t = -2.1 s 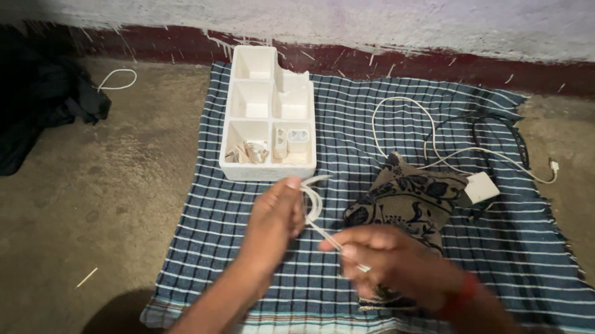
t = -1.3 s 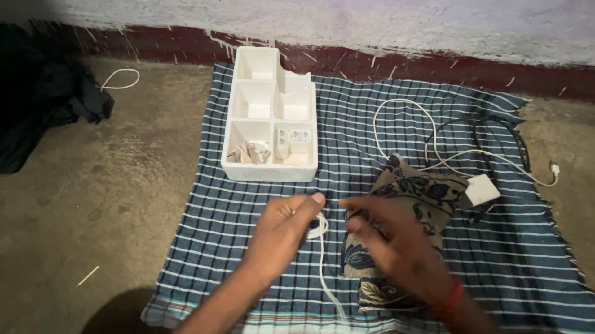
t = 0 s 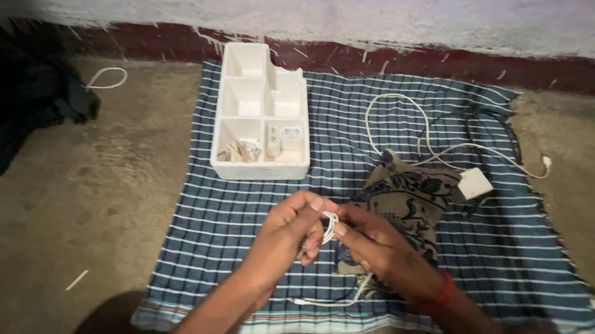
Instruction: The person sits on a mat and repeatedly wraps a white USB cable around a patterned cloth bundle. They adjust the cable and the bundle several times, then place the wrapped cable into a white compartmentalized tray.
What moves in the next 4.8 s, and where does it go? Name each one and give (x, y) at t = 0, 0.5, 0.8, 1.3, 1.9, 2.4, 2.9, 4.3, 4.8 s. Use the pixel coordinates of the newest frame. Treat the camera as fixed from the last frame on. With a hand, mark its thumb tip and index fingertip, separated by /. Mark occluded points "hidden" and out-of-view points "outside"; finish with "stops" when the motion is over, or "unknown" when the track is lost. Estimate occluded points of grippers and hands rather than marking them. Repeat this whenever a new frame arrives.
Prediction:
coiled white USB cable: (329, 228) (334, 239) (333, 242) (327, 229) (347, 249) (347, 251) (341, 236) (322, 225) (330, 230)
left hand: (320, 202)/(336, 214) (333, 213)/(345, 211) (331, 213)/(341, 213) (319, 205)/(326, 216) (339, 219)/(343, 247) (336, 221)/(338, 257) (328, 210)/(331, 245) (303, 187)/(308, 215) (315, 196)/(317, 227)
right hand: (339, 227)/(328, 223) (346, 229)/(335, 228) (355, 228)/(350, 222) (349, 221)/(334, 220) (354, 218)/(341, 221) (356, 219)/(345, 224) (347, 233)/(340, 212) (339, 232)/(327, 237) (354, 211)/(335, 212)

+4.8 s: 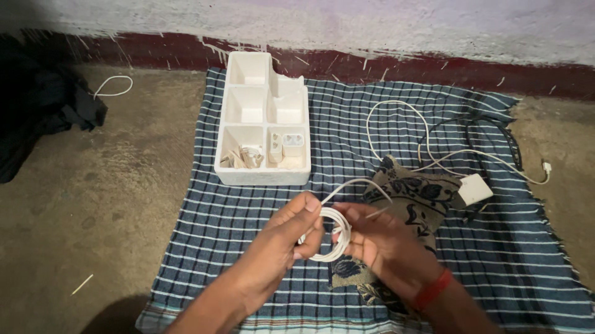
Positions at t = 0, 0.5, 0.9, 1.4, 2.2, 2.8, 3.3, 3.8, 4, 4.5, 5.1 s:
coiled white USB cable: (329, 234) (329, 229) (332, 226) (308, 203) (326, 225) (332, 231) (331, 229) (337, 242) (335, 250) (336, 255) (331, 231)
left hand: (314, 199)/(316, 231) (317, 202)/(322, 224) (316, 205)/(319, 226) (293, 183)/(297, 206) (318, 204)/(314, 236) (322, 204)/(315, 245) (318, 207)/(325, 245) (327, 216)/(334, 255) (328, 221)/(331, 261) (337, 225)/(332, 262) (309, 205)/(314, 234)
right hand: (353, 215)/(334, 216) (350, 220)/(323, 209) (336, 243)/(326, 207) (410, 204)/(401, 206) (336, 238)/(335, 209) (355, 222)/(344, 214) (349, 223)/(333, 221) (347, 238)/(338, 238) (347, 246)/(338, 241) (353, 242)/(346, 239) (376, 222)/(362, 224)

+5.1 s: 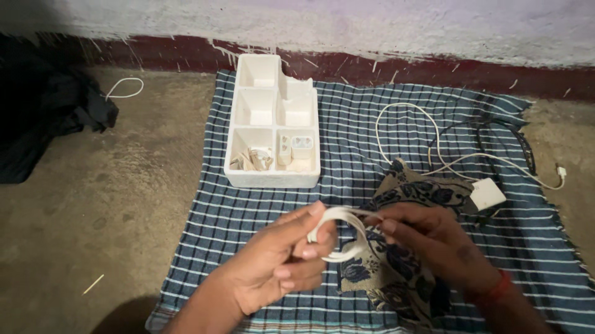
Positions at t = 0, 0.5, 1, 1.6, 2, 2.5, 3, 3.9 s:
coiled white USB cable: (339, 234) (343, 239) (337, 221) (327, 208) (320, 216) (345, 220) (339, 237) (328, 231)
left hand: (318, 207)/(323, 237) (320, 208)/(324, 238) (317, 202)/(325, 228) (301, 188)/(309, 218) (303, 191)/(314, 224) (323, 212)/(341, 232) (330, 213)/(329, 233) (315, 208)/(324, 225)
right hand: (385, 226)/(371, 227) (372, 210)/(353, 222) (349, 231)/(331, 236) (418, 203)/(425, 222) (371, 234)/(367, 240) (360, 222)/(344, 230) (362, 238)/(358, 221) (339, 238)/(323, 246)

